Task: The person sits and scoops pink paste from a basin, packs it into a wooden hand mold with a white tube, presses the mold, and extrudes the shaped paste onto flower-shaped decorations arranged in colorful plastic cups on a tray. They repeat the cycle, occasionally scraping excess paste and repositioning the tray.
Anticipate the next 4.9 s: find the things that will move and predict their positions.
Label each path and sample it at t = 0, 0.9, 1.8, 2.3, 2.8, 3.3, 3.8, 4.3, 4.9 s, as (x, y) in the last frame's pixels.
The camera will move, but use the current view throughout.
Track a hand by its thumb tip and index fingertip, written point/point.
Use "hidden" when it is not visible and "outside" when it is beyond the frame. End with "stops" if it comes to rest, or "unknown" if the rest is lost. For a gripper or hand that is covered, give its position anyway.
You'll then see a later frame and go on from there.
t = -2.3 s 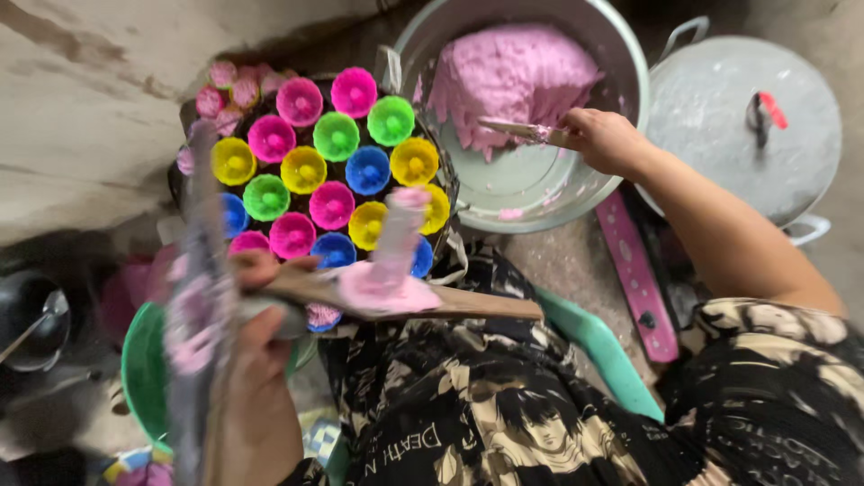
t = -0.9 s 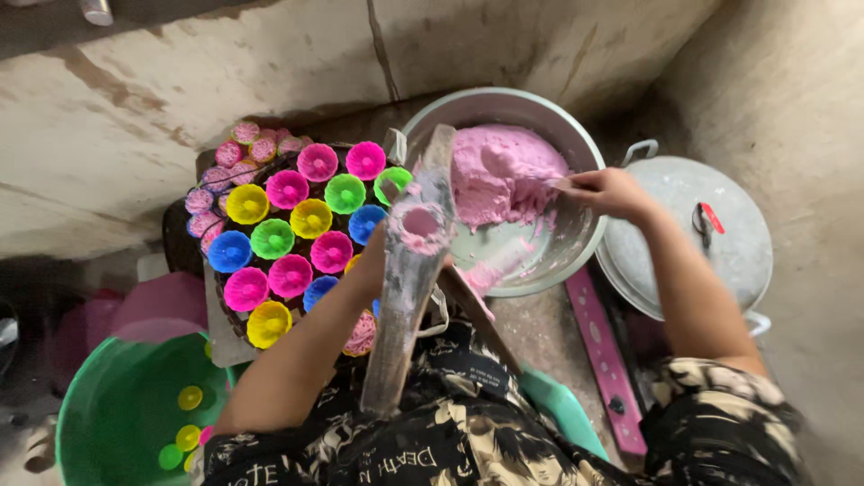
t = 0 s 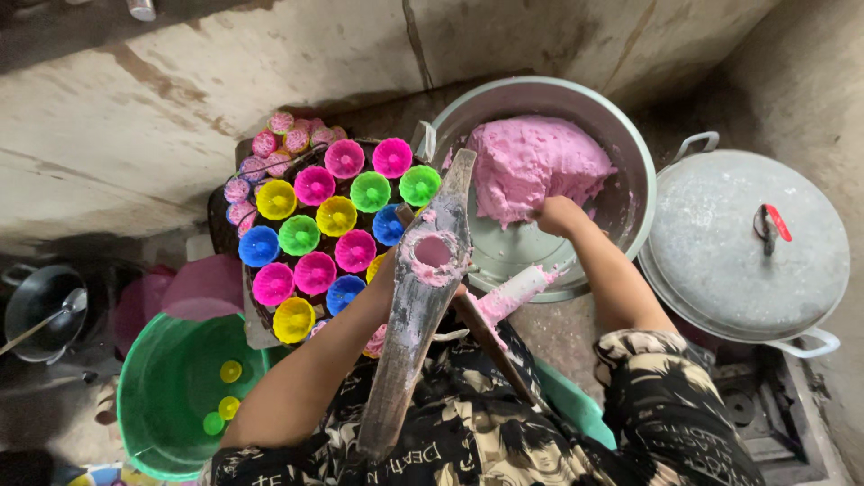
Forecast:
wooden press mold with metal barrel: (431, 254) (544, 183) (533, 141) (516, 139) (526, 146) (511, 127) (546, 147) (525, 117) (529, 112)
wooden plunger with white tube: (479, 316) (553, 237) (516, 203) (506, 205) (518, 217) (542, 209) (543, 212) (562, 177) (564, 192)
wooden spatula: (537, 212) (771, 105) (760, 87) (667, 118) (665, 115) (797, 75) (656, 124) (635, 104) (617, 152)
left hand: (463, 288)/(462, 259) (545, 197)/(546, 176) (521, 149)/(520, 130) (512, 154)/(506, 135) (524, 157)/(520, 137) (511, 139)/(508, 125) (551, 147)/(545, 119) (527, 128)/(526, 113) (530, 120)/(525, 108)
right hand: (534, 217)/(533, 216) (765, 127)/(740, 98) (726, 88)/(749, 69) (647, 125)/(651, 118) (625, 138)/(646, 119) (720, 108)/(740, 81) (615, 141)/(642, 131) (641, 125)/(650, 111) (605, 157)/(624, 144)

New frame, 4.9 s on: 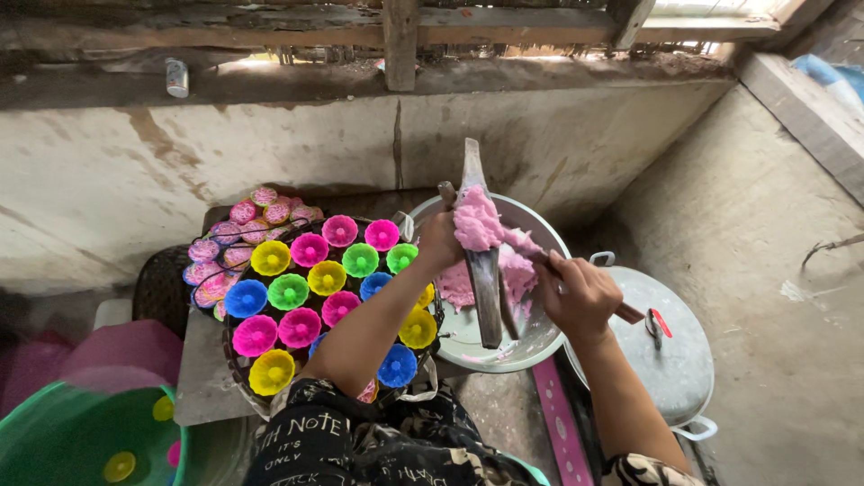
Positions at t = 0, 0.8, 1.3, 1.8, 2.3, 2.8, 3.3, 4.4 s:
wooden press mold with metal barrel: (478, 225) (429, 208) (346, 236) (267, 414) (317, 353) (346, 324) (371, 362) (358, 345)
wooden plunger with white tube: (504, 290) (458, 264) (472, 328) (443, 333) (374, 324) (386, 310) (424, 302) (389, 321)
left hand: (479, 231)/(474, 222) (441, 205)/(447, 197) (391, 276)/(398, 230) (281, 436)/(305, 376) (321, 367)/(312, 337) (353, 345)/(348, 319) (257, 319)/(226, 204) (194, 270)/(223, 260)
right hand: (539, 264)/(552, 256) (557, 284)/(560, 276) (520, 315)/(459, 325) (449, 370)/(429, 291) (390, 390)/(377, 310) (397, 384)/(389, 294) (534, 324)/(454, 363) (491, 354)/(471, 348)

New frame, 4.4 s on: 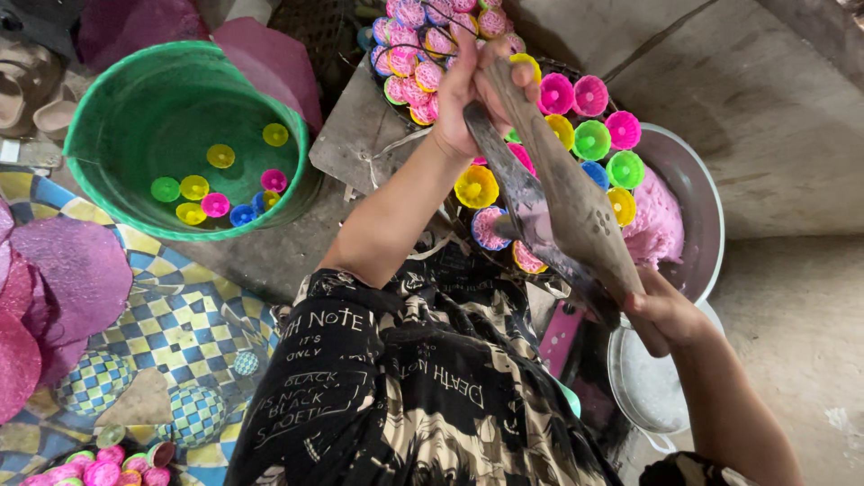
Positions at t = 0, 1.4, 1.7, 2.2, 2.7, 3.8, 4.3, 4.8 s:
wooden press mold with metal barrel: (536, 216) (556, 193) (539, 186) (547, 192) (515, 161) (516, 159) (509, 143) (507, 140)
wooden plunger with white tube: (583, 216) (599, 193) (572, 185) (583, 189) (553, 154) (541, 155) (539, 136) (534, 134)
left hand: (459, 37)/(504, 48) (504, 10)/(550, 18) (484, 2)/(525, 21) outside/(544, 14) outside outside/(496, 16) (459, 152)/(476, 130) (509, 164)/(510, 118)
right hand: (638, 304)/(593, 281) (635, 249)/(613, 274) (608, 251)/(594, 271) (628, 257)/(602, 269) (593, 208)/(563, 242) (586, 205)/(569, 217) (564, 197)/(546, 207) (560, 212)/(540, 200)

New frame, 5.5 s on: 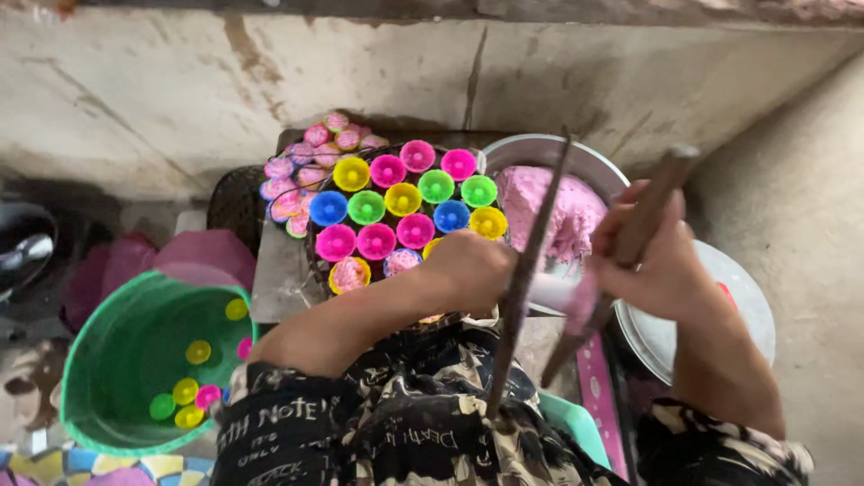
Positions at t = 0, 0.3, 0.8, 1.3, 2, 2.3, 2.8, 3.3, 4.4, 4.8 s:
wooden press mold with metal barrel: (527, 270) (498, 250) (431, 197) (434, 209) (558, 256) (530, 232) (563, 242) (524, 219) (517, 218) (497, 206)
wooden plunger with white tube: (607, 277) (686, 223) (540, 218) (502, 265) (531, 295) (516, 287) (535, 286) (553, 264) (538, 298) (519, 285)
wooden spatula: (588, 270) (588, 270) (614, 256) (639, 242) (679, 241) (675, 253) (696, 238) (738, 233) (599, 260) (608, 260)
left hand: (490, 298)/(499, 277) (502, 267)/(513, 233) (482, 221)/(474, 195) (476, 234)/(475, 209) (544, 266)/(549, 247) (518, 242)/(516, 236) (554, 262)/(544, 241) (520, 229)/(515, 217) (514, 234)/(511, 211) (499, 220)/(502, 204)
right hand: (595, 263)/(625, 206) (804, 232)/(842, 226) (575, 272)/(573, 268) (658, 265)/(646, 255) (670, 250)/(656, 225) (679, 263)/(672, 238) (674, 261)/(696, 256) (734, 240)/(753, 230) (598, 272)/(611, 259) (620, 265)/(629, 254)

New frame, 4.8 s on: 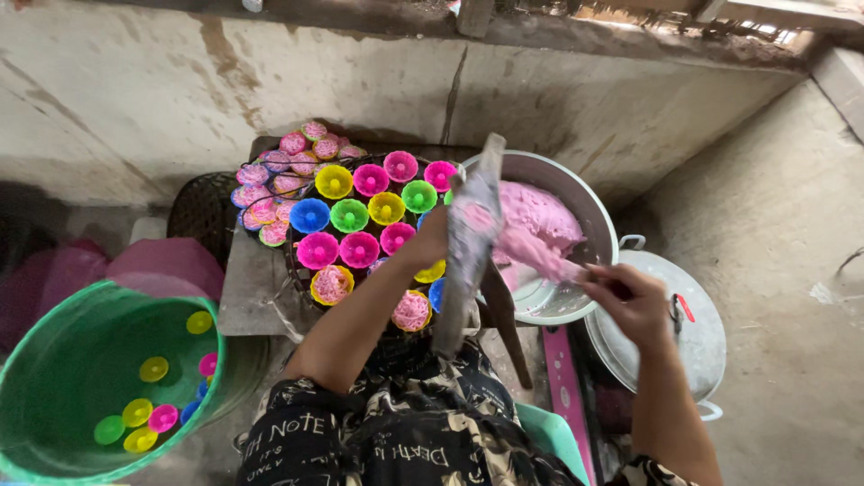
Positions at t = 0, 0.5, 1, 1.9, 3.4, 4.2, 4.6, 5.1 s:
wooden press mold with metal barrel: (474, 220) (377, 199) (390, 265) (354, 255) (360, 258) (391, 229) (386, 222) (380, 228)
wooden plunger with white tube: (495, 297) (476, 287) (488, 228) (398, 225) (388, 233) (407, 205) (403, 204) (396, 213)
wooden spatula: (578, 273) (557, 290) stops
left hand: (476, 233)/(479, 218) (420, 247)/(426, 213) (396, 279)/(397, 252) (218, 190)/(256, 131) (177, 154)/(222, 130) (234, 131)/(287, 108) (233, 128)/(283, 108) (228, 133)/(278, 122)
right hand: (590, 277)/(598, 267) (497, 297)/(466, 278) (475, 272)/(498, 180) (490, 274)/(440, 274) (476, 263)/(458, 279) (481, 222)/(479, 253) (465, 220)/(468, 241) (449, 234)/(457, 253)

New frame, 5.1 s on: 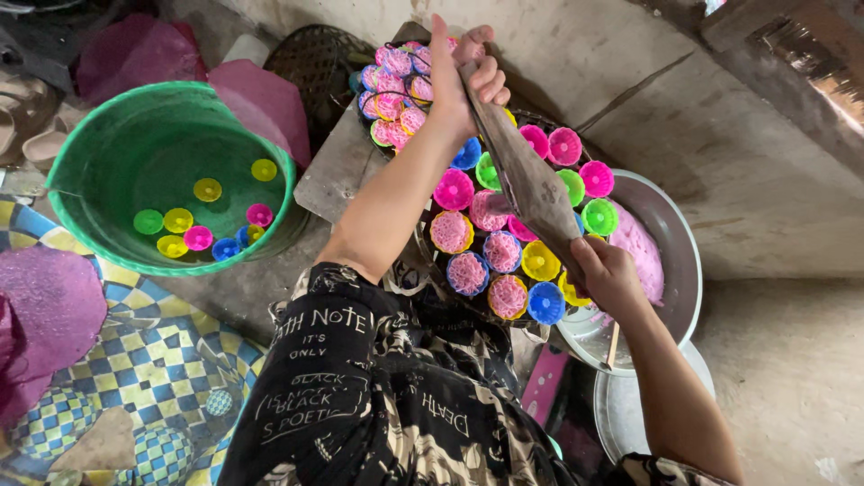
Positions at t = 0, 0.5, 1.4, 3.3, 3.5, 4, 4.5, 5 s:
wooden press mold with metal barrel: (517, 200) (575, 185) (615, 338) (567, 187) (480, 239) (477, 212) (494, 232) (539, 291)
wooden plunger with white tube: (541, 196) (604, 184) (628, 351) (635, 262) (606, 320) (573, 255) (590, 289) (582, 352)
wooden spatula: (614, 337) hidden hidden hidden (657, 321) (634, 301) (599, 315) (682, 345)
left hand: (432, 21)/(488, 38) (542, 182)/(571, 148) (545, 345)/(556, 335) (587, 237)/(583, 214) (517, 264)/(514, 240) (501, 236)/(495, 208) (515, 263)/(514, 234) (537, 340)/(562, 299)
right hand: (576, 242)/(567, 262) (625, 255)/(583, 269) (617, 313)/(642, 298) (644, 304)/(639, 291) (666, 343)/(659, 330) (634, 304)/(624, 294) (596, 320)/(592, 312) (692, 375)/(680, 366)

